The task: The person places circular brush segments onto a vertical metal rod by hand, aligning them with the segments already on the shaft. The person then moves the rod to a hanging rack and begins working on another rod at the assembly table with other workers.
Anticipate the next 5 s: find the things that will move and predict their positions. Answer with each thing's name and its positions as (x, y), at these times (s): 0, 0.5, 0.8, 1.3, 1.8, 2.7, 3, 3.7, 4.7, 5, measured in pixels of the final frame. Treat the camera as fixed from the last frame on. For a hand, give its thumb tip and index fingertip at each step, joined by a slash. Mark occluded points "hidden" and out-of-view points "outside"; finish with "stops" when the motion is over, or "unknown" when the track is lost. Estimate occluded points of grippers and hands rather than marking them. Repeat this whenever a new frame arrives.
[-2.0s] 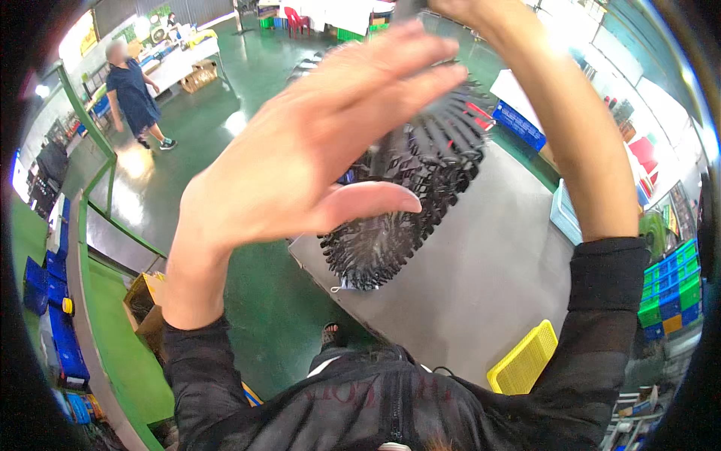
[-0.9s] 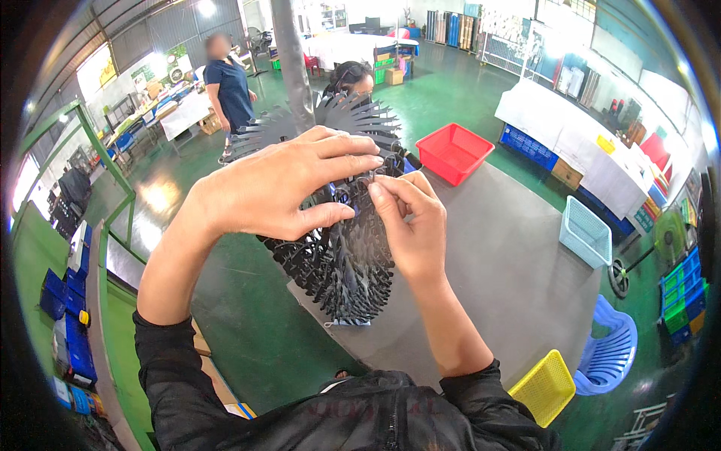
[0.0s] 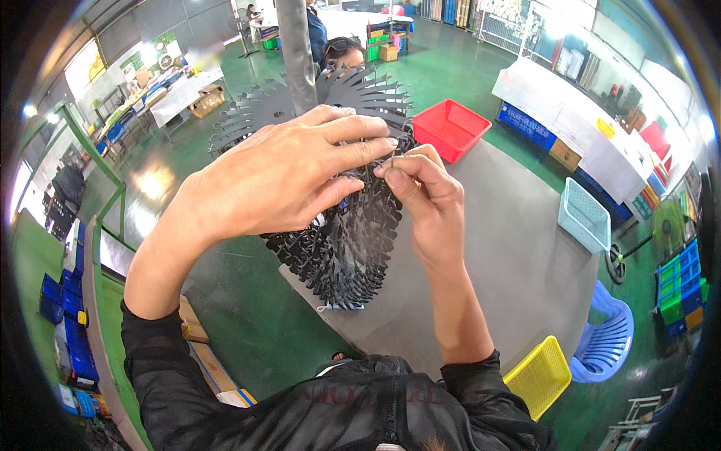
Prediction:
metal rod rack with spiked discs: (324, 192) (338, 186) (336, 187) (332, 198) (327, 193) (334, 190) (335, 186) (332, 185) (328, 195) (328, 194)
string of black buckles: hidden hidden (384, 220) (430, 235) (458, 275) hidden hidden hidden hidden hidden
string of black buckles: hidden hidden hidden hidden hidden (413, 226) (467, 246) hidden hidden hidden
string of black buckles: hidden hidden hidden hidden hidden hidden hidden hidden (398, 225) (473, 243)
left hand: (346, 185)/(389, 144) (353, 183)/(398, 142) (352, 185)/(398, 141) (341, 176)/(388, 133) (334, 185)/(391, 127) (337, 164)/(394, 119) (352, 200)/(399, 123) (374, 166)/(392, 120) (351, 158)/(391, 125) (350, 148)/(387, 109)
right hand: (385, 173)/(382, 173) (395, 170)/(396, 161) (393, 168)/(392, 163) (469, 177)/(466, 174) (435, 163)/(436, 154) (447, 169)/(445, 165) (532, 180)/(536, 175) (396, 146)/(403, 139) (410, 172)/(410, 162) (504, 172)/(509, 163)

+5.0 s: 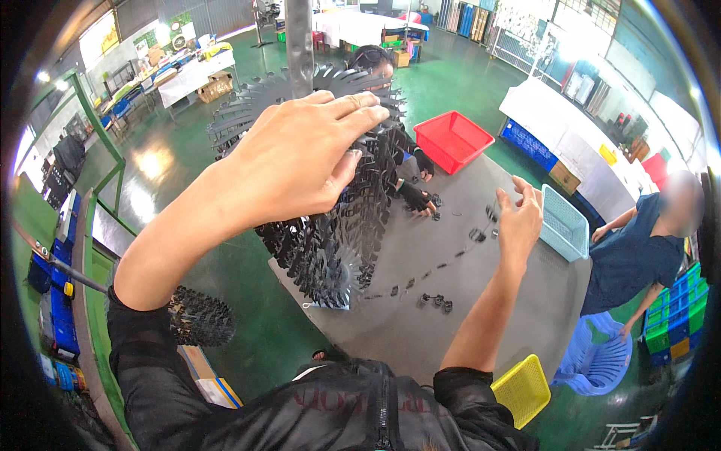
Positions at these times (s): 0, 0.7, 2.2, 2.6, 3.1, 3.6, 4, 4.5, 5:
string of black buckles: hidden hidden hidden (396, 206) (401, 230) hidden hidden hidden hidden
left hand: (344, 146)/(383, 112) (331, 148)/(379, 119) (334, 146)/(385, 117) (362, 152)/(402, 121) (330, 139)/(384, 113) (351, 161)/(384, 110) (347, 145)/(396, 114) (338, 143)/(383, 110) (354, 148)/(393, 117)
right hand: (496, 185)/(502, 177) (407, 166)/(411, 156) (488, 175)/(493, 168) (409, 147)/(418, 140) (444, 156)/(443, 150) (394, 140)/(403, 132) (412, 142)/(415, 135) (411, 144)/(422, 132) (402, 138)/(406, 133)

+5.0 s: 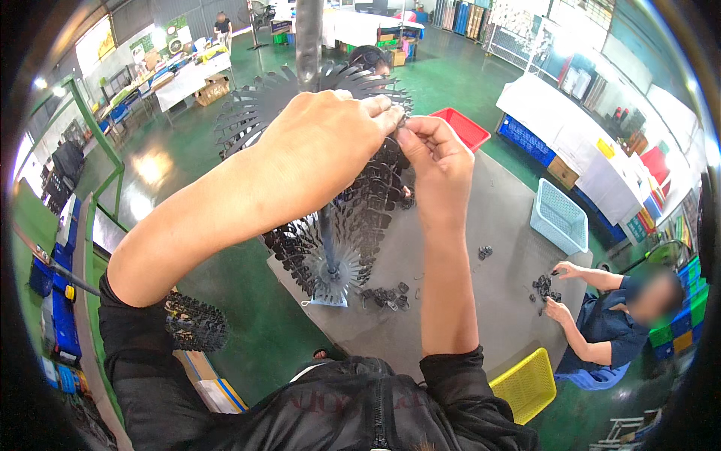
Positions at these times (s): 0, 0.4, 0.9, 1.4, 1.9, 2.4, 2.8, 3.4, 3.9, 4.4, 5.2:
string of black buckles: (385, 197) (412, 224) hidden hidden hidden hidden hidden hidden hidden hidden hidden
string of black buckles: hidden hidden hidden hidden hidden (378, 195) (448, 232) hidden hidden hidden hidden
left hand: (347, 140)/(385, 109) (337, 127)/(387, 103) (347, 130)/(380, 93) (342, 129)/(381, 103) (328, 123)/(381, 98) (340, 123)/(378, 96) (318, 122)/(371, 99) (330, 127)/(371, 99) (336, 130)/(379, 99) (339, 128)/(382, 101) (342, 128)/(374, 94)
right hand: (395, 130)/(399, 126) (475, 154)/(470, 152) (389, 127)/(400, 116) (402, 122)/(406, 120) (444, 135)/(449, 129) (387, 119)/(392, 116) (480, 141)/(485, 137) (383, 120)/(389, 115) (445, 136)/(457, 125) (422, 134)/(423, 124) (388, 119)/(393, 114)

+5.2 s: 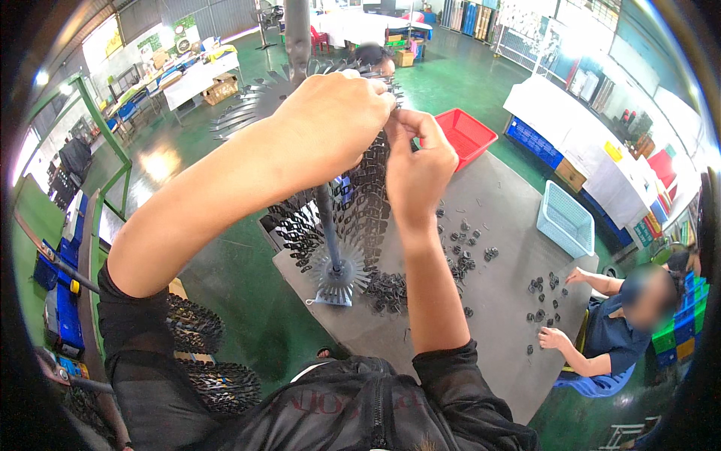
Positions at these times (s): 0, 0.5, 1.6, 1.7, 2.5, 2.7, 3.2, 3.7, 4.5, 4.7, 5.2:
metal rod rack with spiked discs: (321, 192) (322, 187) (314, 185) (316, 184) (308, 187) (315, 186) (313, 185) (316, 182) (317, 179) (313, 182) (306, 185)
string of black buckles: hidden hidden hidden hidden hidden (374, 192) (435, 215) hidden hidden hidden hidden
left hand: (343, 128)/(376, 95) (328, 123)/(376, 94) (321, 124)/(368, 92) (324, 125)/(369, 92) (322, 124)/(358, 91) (337, 122)/(368, 92) (319, 113)/(364, 90) (342, 114)/(373, 88) (331, 120)/(370, 90) (344, 123)/(368, 91) (319, 114)/(355, 86)
right hand: (390, 120)/(394, 114) (457, 139)/(468, 130) (395, 126)/(404, 116) (388, 124)/(397, 114) (448, 130)/(453, 118) (386, 121)/(393, 109) (479, 143)/(481, 136) (380, 114)/(388, 110) (389, 117)/(397, 110) (382, 113)/(385, 109) (458, 133)/(466, 123)

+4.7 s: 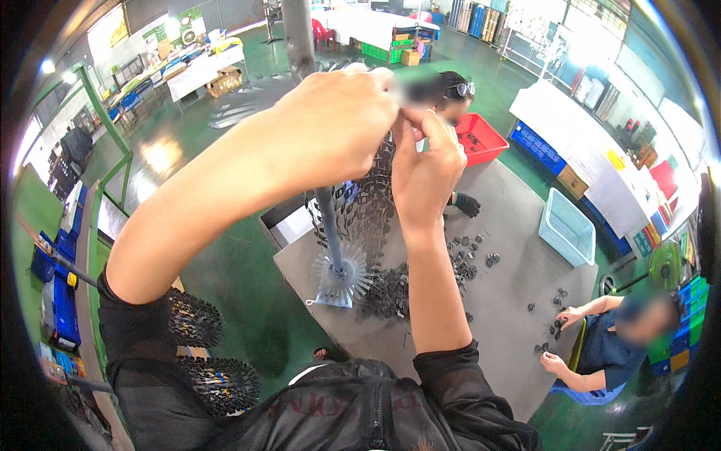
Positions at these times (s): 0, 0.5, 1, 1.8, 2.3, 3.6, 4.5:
left hand: (357, 128)/(384, 95) (331, 118)/(370, 90) (352, 122)/(385, 98) (364, 138)/(400, 106) (341, 129)/(385, 97) (338, 116)/(378, 95) (334, 117)/(371, 91)
right hand: (396, 119)/(400, 115) (471, 142)/(479, 132) (421, 122)/(427, 119) (441, 134)/(446, 133) (404, 129)/(412, 122) (478, 142)/(484, 139) (480, 148)/(489, 144)

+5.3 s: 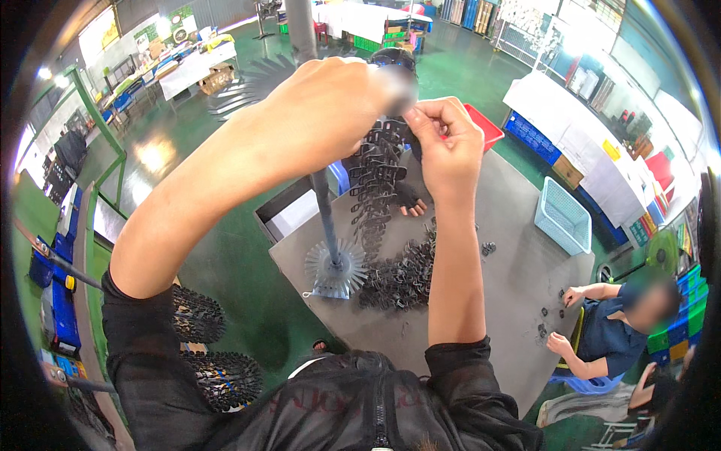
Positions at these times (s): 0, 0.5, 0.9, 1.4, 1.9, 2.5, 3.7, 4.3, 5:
string of black buckles: (389, 186) (440, 217) hidden hidden hidden hidden hidden hidden hidden
string of black buckles: hidden hidden (375, 179) (440, 210) hidden hidden hidden hidden hidden
string of black buckles: hidden hidden hidden hidden hidden hidden (370, 181) (386, 175) hidden
left hand: (341, 110)/(379, 88) (323, 108)/(377, 82) (332, 127)/(380, 80) (310, 105)/(359, 81) (347, 113)/(379, 83) (320, 104)/(367, 76) (321, 103)/(363, 80) (304, 98)/(357, 81) (330, 100)/(371, 77)
right hand: (406, 110)/(410, 111) (498, 149)/(502, 150) (384, 115)/(394, 112) (484, 136)/(489, 137) (392, 105)/(396, 104) (392, 103)/(403, 97) (373, 107)/(385, 100) (415, 114)/(423, 104) (390, 104)/(394, 103)

